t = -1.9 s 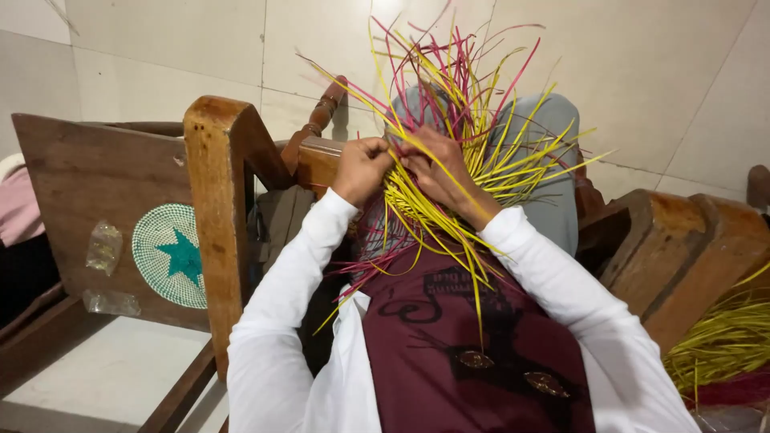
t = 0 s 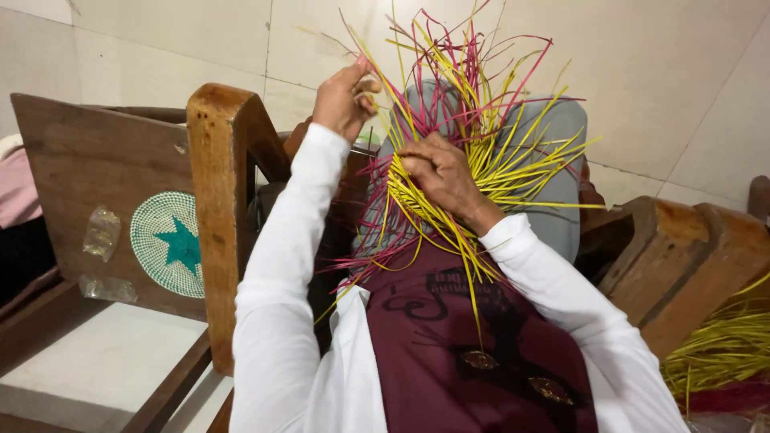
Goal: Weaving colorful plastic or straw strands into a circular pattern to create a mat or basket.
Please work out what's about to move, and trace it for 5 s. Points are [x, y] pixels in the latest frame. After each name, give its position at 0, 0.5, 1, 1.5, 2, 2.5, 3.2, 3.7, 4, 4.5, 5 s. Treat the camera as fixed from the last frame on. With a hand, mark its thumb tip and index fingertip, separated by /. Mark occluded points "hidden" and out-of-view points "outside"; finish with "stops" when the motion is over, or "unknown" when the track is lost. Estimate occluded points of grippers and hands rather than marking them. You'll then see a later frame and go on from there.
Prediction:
unfinished pink and yellow weaving: [436, 166] [440, 166] [449, 168] [447, 164] [461, 182] [470, 183] [454, 187] stops
bundle of yellow strands: [722, 349] [722, 349] [722, 349] [722, 349] [722, 349] outside outside outside outside [767, 343] outside
left hand: [369, 66]/[374, 71] [405, 139]/[403, 147] [422, 155]/[422, 145] [441, 182]/[437, 155] [462, 192]/[448, 160] [470, 194]/[454, 162] [443, 209]/[440, 182] [732, 373]/[761, 380] outside outside [745, 388]/[750, 387]
right hand: [404, 163]/[401, 153] [389, 200]/[402, 185] [404, 208]/[406, 183] [538, 300]/[526, 288] outside [716, 331]/outside outside outside [692, 422]/[700, 428] [653, 398]/[660, 409] [660, 398]/[668, 403]

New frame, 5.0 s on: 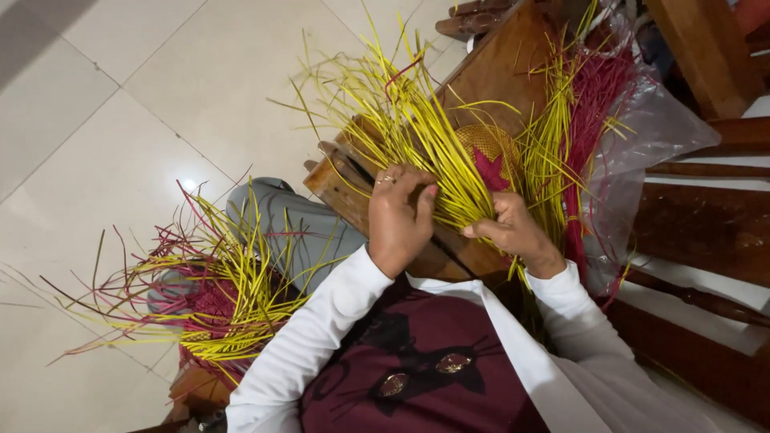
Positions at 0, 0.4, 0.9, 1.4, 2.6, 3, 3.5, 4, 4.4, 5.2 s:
bundle of yellow strands: [439, 156] [438, 152] [431, 147] [431, 146] [577, 124] [570, 151] [525, 153] stops
single yellow strand: hidden hidden [353, 203] [352, 198] [442, 185] [227, 213] [353, 296] [256, 259] [241, 343] [251, 264]
left hand: [433, 186]/[434, 182] [440, 175]/[440, 175] [435, 177]/[439, 182] [448, 181]/[431, 176] [451, 197]/[451, 194] [234, 232]/[236, 224] [317, 268]/[320, 263] [208, 376]/[210, 370] [247, 348]/[256, 346] [250, 376]/[257, 373]
right hand: [462, 228]/[465, 226] [463, 228]/[471, 230] [462, 226]/[478, 233] [459, 226]/[476, 232] [567, 172]/[585, 139] [548, 187]/[578, 170] [332, 267]/[314, 253] [276, 203]/[280, 202] [232, 352]/[216, 352] [268, 204]/[263, 201]

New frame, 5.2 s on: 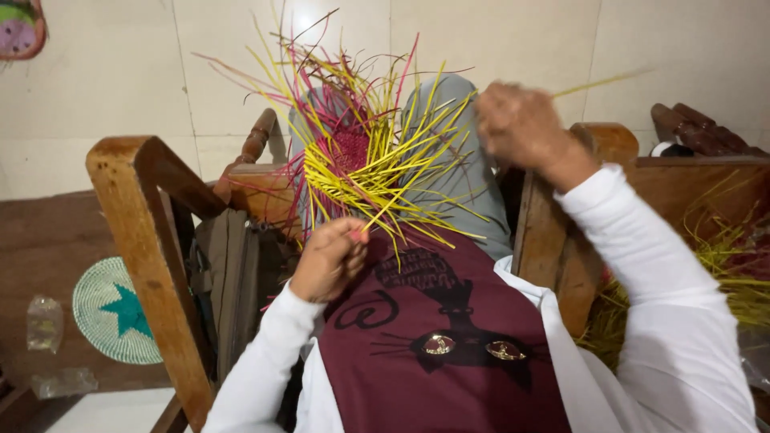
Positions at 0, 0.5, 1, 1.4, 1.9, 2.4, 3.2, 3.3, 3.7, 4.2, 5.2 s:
single yellow strand: [439, 154] outside [304, 125] [355, 95] [365, 164] [383, 169] [365, 191] [367, 180] [278, 258] [337, 127] [351, 55]
left hand: [361, 235]/[367, 238] [223, 179]/[214, 182] [262, 94]/[271, 89] [272, 149]/[292, 152] [362, 178]/[369, 171] [360, 187]/[370, 181] [350, 198]/[361, 205] [344, 205]/[355, 212] [253, 205]/[256, 211] [331, 127]/[331, 142] [253, 5]/[269, 27]
right hand: [486, 121]/[488, 115] [495, 20]/[490, 31] [346, 137]/[346, 139] [407, 100]/[407, 88] [357, 170]/[365, 167] [401, 164]/[405, 173] [394, 169]/[389, 164] [404, 133]/[400, 128] [493, 22]/[486, 20] [348, 109]/[334, 103] [365, 99]/[367, 122]

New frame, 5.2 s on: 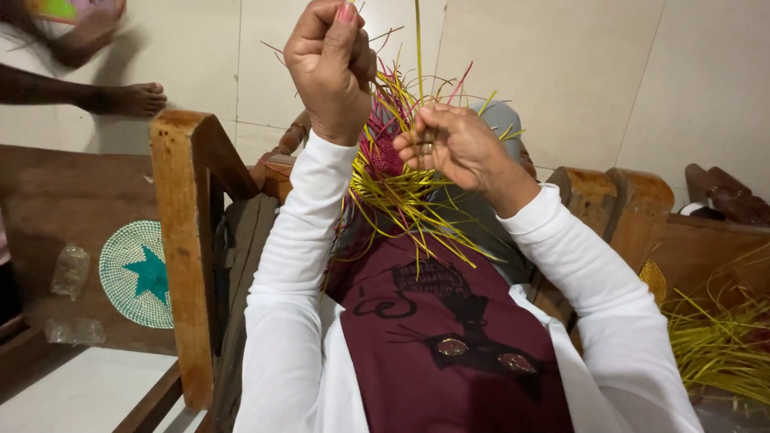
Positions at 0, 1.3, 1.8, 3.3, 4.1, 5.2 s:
single yellow strand: [419, 66] [383, 125] [403, 144] hidden hidden hidden
left hand: [347, 8]/[354, 29] [357, 139]/[346, 140] [366, 146]/[362, 152] [357, 140]/[361, 145] [355, 147]/[353, 147] [355, 139]/[351, 148]
right hand: [419, 109]/[417, 131] [374, 150]/[370, 152] [369, 160]/[364, 166] [367, 155]/[373, 155] [346, 160]/[332, 156] [368, 152]/[365, 145]

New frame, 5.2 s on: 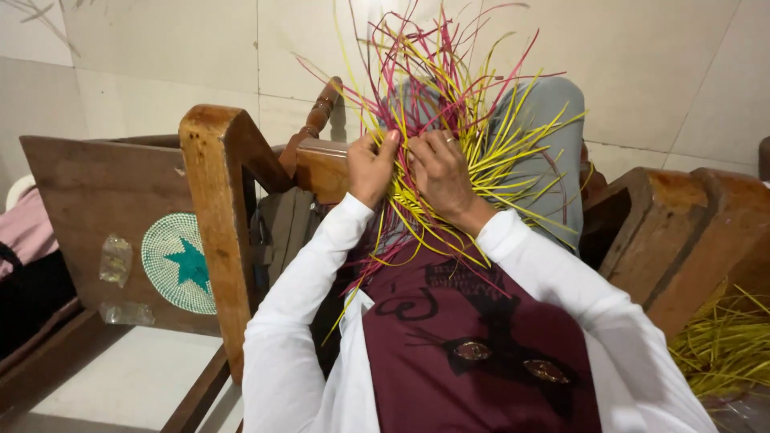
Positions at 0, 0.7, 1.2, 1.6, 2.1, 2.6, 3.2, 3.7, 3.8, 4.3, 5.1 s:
left hand: [393, 136]/[388, 145] [387, 135]/[388, 126] [396, 125]/[397, 121] [382, 153]/[381, 153] [403, 146]/[404, 149] [412, 153]/[411, 151] [401, 155]/[404, 149] [402, 145]/[403, 148] stops
right hand: [410, 155]/[407, 148] [411, 160]/[407, 154] [410, 157]/[408, 153] [409, 158]/[410, 159] [412, 161]/[411, 159] [415, 161]/[414, 170] [414, 154]/[404, 138] [410, 171]/[402, 164] [413, 168]/[406, 158] [401, 120]/[404, 115] [406, 166]/[402, 168]

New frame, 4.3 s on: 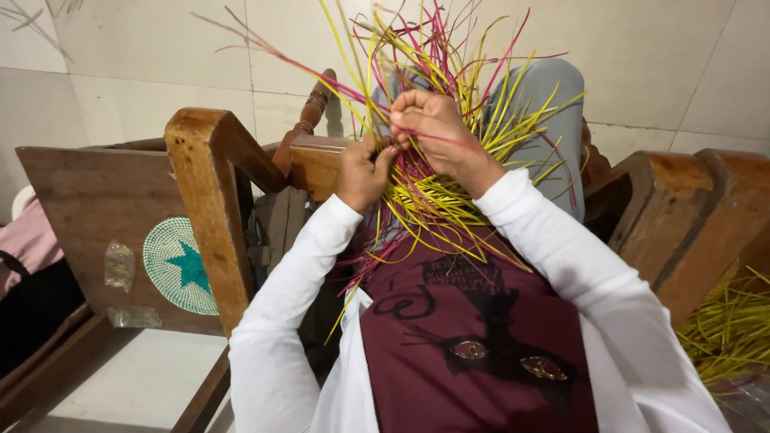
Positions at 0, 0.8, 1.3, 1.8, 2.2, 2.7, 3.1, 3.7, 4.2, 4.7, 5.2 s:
left hand: [392, 145]/[393, 145] [396, 143]/[397, 143] [399, 144]/[395, 144] [378, 145]/[382, 154] [379, 149]/[381, 160] [370, 150]/[372, 157] [367, 157]/[372, 158] [367, 159]/[374, 158] [372, 158]/[376, 156] [370, 157]/[373, 150] [367, 149]/[372, 155]
right hand: [391, 114]/[393, 108] [401, 160]/[396, 162] [406, 160]/[402, 166] [396, 149]/[393, 137] [391, 148]/[382, 137] [387, 154]/[378, 140] [377, 158]/[361, 151] [385, 162]/[363, 145] [380, 169]/[370, 164] [373, 153]/[365, 147] [380, 162]/[367, 162]

